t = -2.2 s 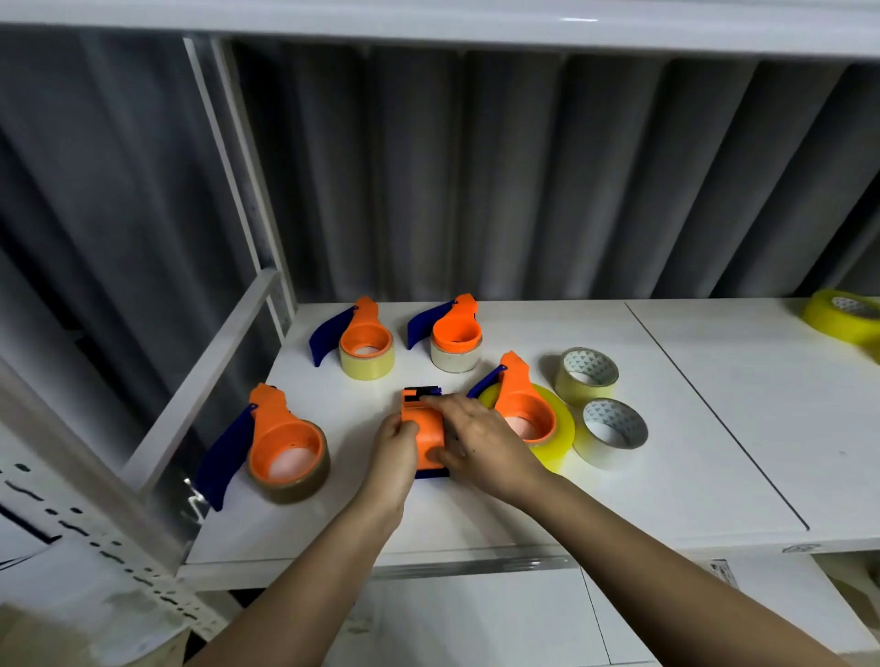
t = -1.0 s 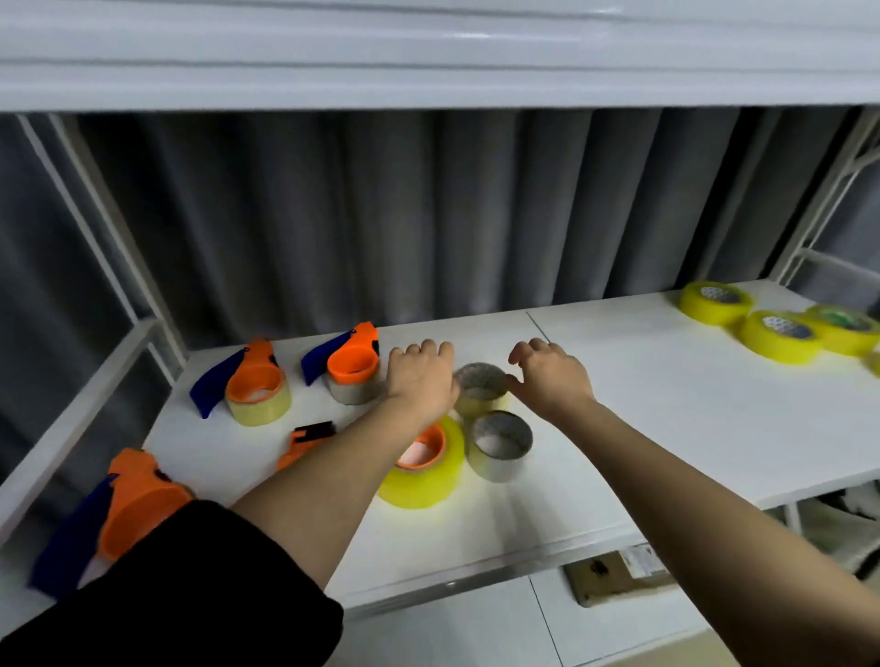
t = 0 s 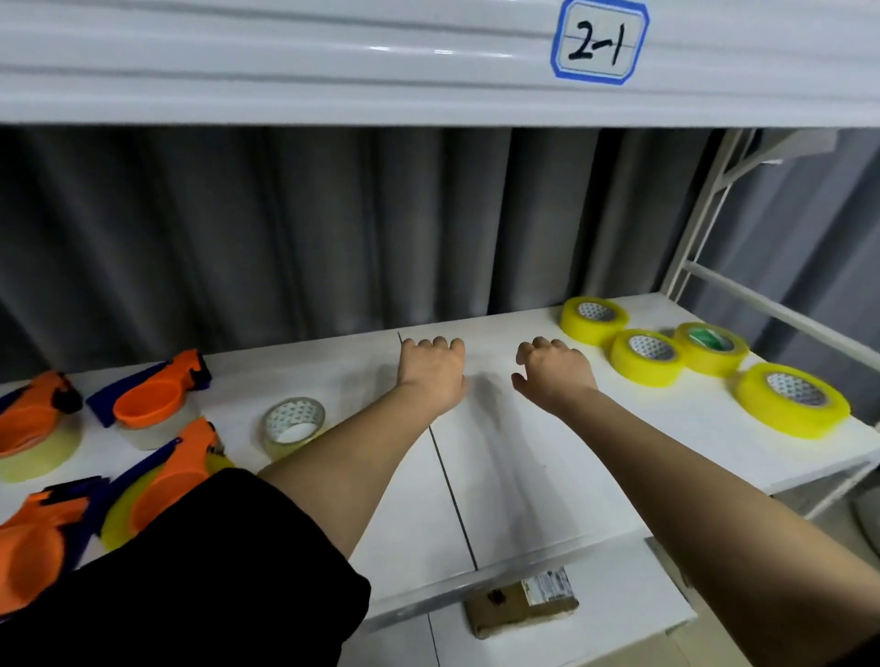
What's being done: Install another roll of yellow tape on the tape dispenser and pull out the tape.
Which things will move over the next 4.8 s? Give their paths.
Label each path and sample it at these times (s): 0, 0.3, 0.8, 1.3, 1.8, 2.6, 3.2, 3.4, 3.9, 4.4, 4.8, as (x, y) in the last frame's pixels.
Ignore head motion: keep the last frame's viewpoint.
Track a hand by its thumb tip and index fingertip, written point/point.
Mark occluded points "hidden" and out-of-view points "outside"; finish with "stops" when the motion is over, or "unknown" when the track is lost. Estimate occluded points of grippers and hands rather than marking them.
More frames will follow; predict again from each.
yellow tape roll: (646, 356) (646, 356) (646, 356) (646, 356) (655, 356) (661, 329) (651, 341) (643, 352) (539, 354) (416, 373) (373, 382)
left hand: (455, 365)/(448, 345) (499, 347)/(490, 327) (598, 337)/(582, 321) (641, 341)/(625, 326) (682, 360)/(656, 339) (684, 325)/(678, 318) (645, 344)/(646, 345) (626, 343)/(630, 349) (503, 362)/(507, 367) (358, 388)/(347, 388) (302, 398)/(289, 400)
right hand: (514, 367)/(521, 351) (556, 353)/(562, 338) (637, 335)/(635, 317) (665, 337)/(671, 323) (697, 324)/(689, 315) (689, 305)/(670, 324) (665, 327)/(664, 332) (654, 317)/(641, 333) (550, 328)/(536, 340) (413, 339)/(413, 347) (361, 349)/(367, 361)

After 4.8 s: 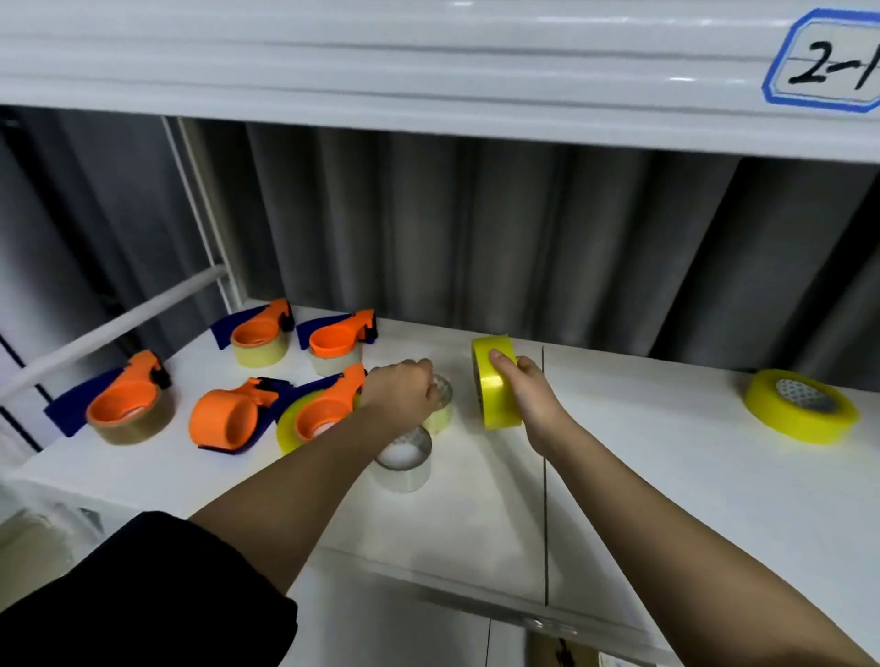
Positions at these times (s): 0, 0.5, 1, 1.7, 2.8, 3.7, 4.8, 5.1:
orange and blue tape dispenser: (232, 417) (232, 417) (232, 417) (194, 396) (225, 337) (199, 315) (190, 301) (191, 304)
yellow tape roll: (496, 382) (370, 360) (291, 369) (270, 368) (270, 365) (217, 345) (208, 343) (206, 344)
left hand: (432, 375)/(422, 373) (296, 360)/(292, 352) (234, 368)/(223, 358) (183, 354)/(187, 357) (176, 316)/(211, 313) (160, 316)/(197, 320) (173, 319)/(164, 304) (147, 321)/(179, 313)
right hand: (493, 348)/(496, 361) (344, 326)/(351, 345) (255, 335)/(259, 356) (239, 332)/(231, 346) (194, 335)/(254, 334) (135, 334)/(219, 301) (183, 309)/(199, 313) (199, 294)/(201, 305)

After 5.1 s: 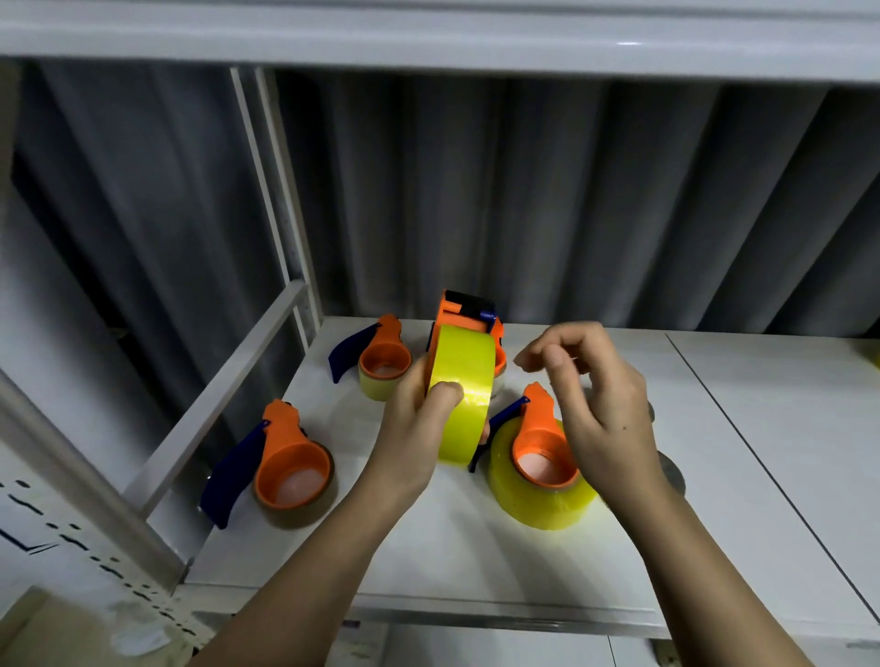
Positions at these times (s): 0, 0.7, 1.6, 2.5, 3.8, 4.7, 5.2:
orange and blue tape dispenser: (463, 349) (457, 353) (475, 367) (486, 400) (474, 393) stops
yellow tape roll: (462, 395) (456, 396) (474, 421) (460, 441) (460, 448) (447, 448) (445, 441)
left hand: (463, 384)/(484, 366) (459, 386)/(483, 361) (493, 392)/(498, 397) (477, 410)/(492, 417) (485, 394)/(460, 438) (462, 393)/(456, 439) (458, 392)/(445, 435)
right hand: (552, 342)/(531, 355) (465, 384)/(475, 355) (510, 348)/(517, 358) (518, 365)/(500, 371) (482, 396)/(491, 399) (499, 378)/(512, 386) (525, 355)/(535, 359)

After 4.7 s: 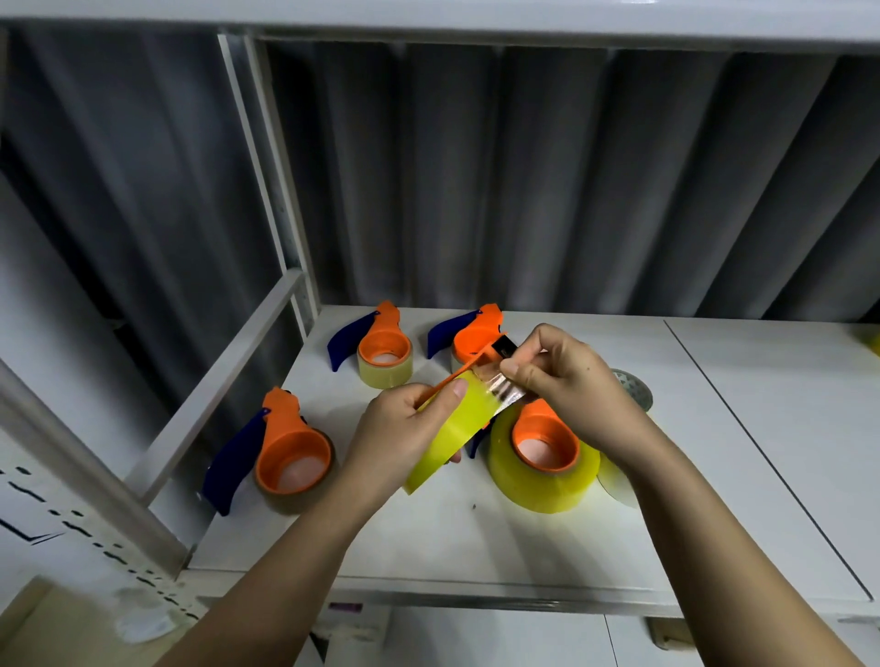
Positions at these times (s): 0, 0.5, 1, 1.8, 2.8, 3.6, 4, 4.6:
orange and blue tape dispenser: (472, 381) (479, 379) (486, 384) (484, 394) (492, 407) (494, 409) (461, 446) (442, 445)
yellow tape roll: (448, 432) (447, 425) (447, 423) (434, 428) (440, 437) (443, 442) (429, 505) (417, 502)
left hand: (463, 377)/(457, 423) (459, 376)/(447, 418) (459, 373)/(462, 404) (439, 369)/(448, 388) (439, 376)/(447, 395) (440, 384)/(445, 396) (464, 445)/(449, 458) (457, 439)/(444, 425)
right hand: (500, 362)/(513, 370) (526, 338)/(536, 342) (545, 325)/(558, 331) (570, 343)/(515, 346) (540, 320)/(529, 298) (556, 331)/(564, 347) (488, 359)/(500, 366) (466, 351)/(475, 369)

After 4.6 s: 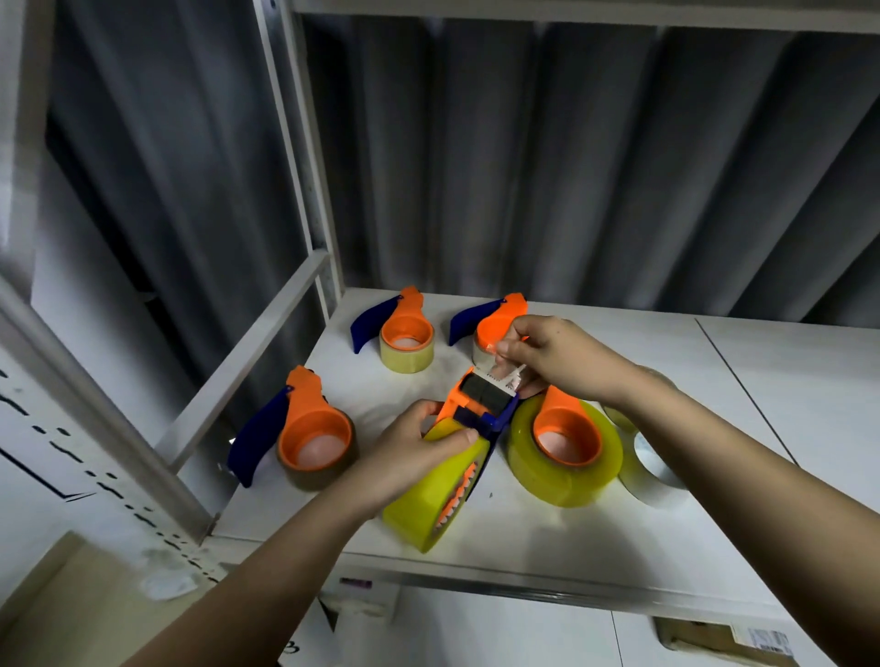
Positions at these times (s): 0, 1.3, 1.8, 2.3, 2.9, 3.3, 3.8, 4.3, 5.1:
left hand: (479, 427)/(467, 412) (438, 355)/(430, 351) (460, 337)/(466, 344) (468, 340)/(471, 350) (468, 341)/(470, 347) (470, 341)/(468, 346) (471, 337)/(474, 336) (474, 342)/(476, 347) (461, 339)/(480, 349)
right hand: (492, 339)/(501, 358) (470, 324)/(476, 343) (461, 330)/(476, 335) (459, 332)/(471, 339) (480, 314)/(483, 328) (480, 325)/(480, 328) (479, 330)/(471, 330) (475, 331)/(468, 325) (471, 338)/(478, 326)

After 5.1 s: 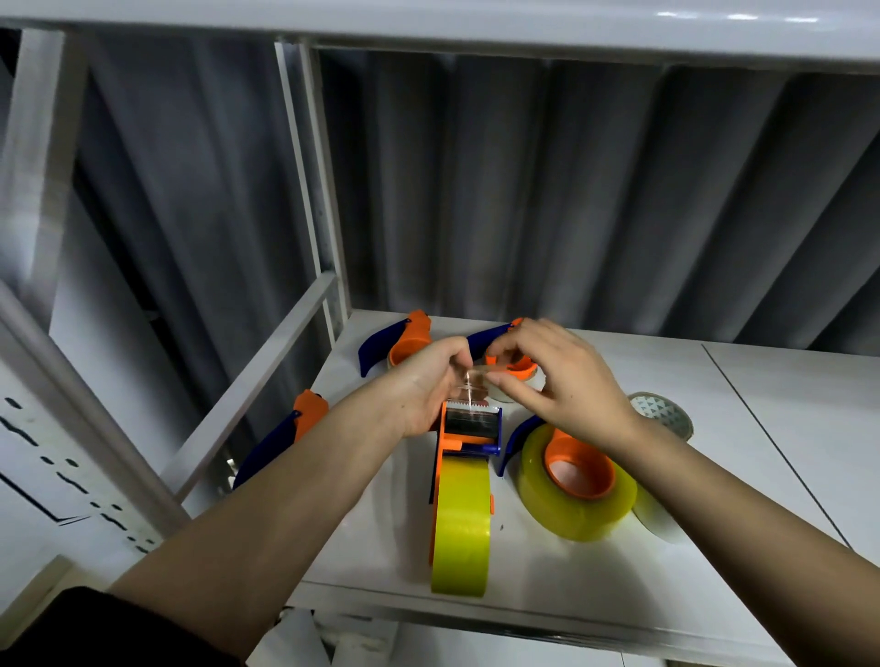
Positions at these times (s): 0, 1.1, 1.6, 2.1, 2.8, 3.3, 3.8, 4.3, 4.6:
left hand: (474, 368)/(494, 379) (478, 359)/(480, 385) (475, 379)/(474, 382) (477, 388)/(476, 398) (478, 392)/(478, 398) (475, 411)/(473, 413) (454, 377)/(470, 402) (458, 455)/(456, 405) (454, 449)/(461, 408)
right hand: (486, 368)/(492, 355) (481, 377)/(480, 382) (481, 384)/(476, 389) (485, 392)/(482, 403) (485, 397)/(482, 413) (483, 406)/(479, 413) (509, 404)/(487, 419) (482, 461)/(480, 423) (481, 464)/(477, 426)

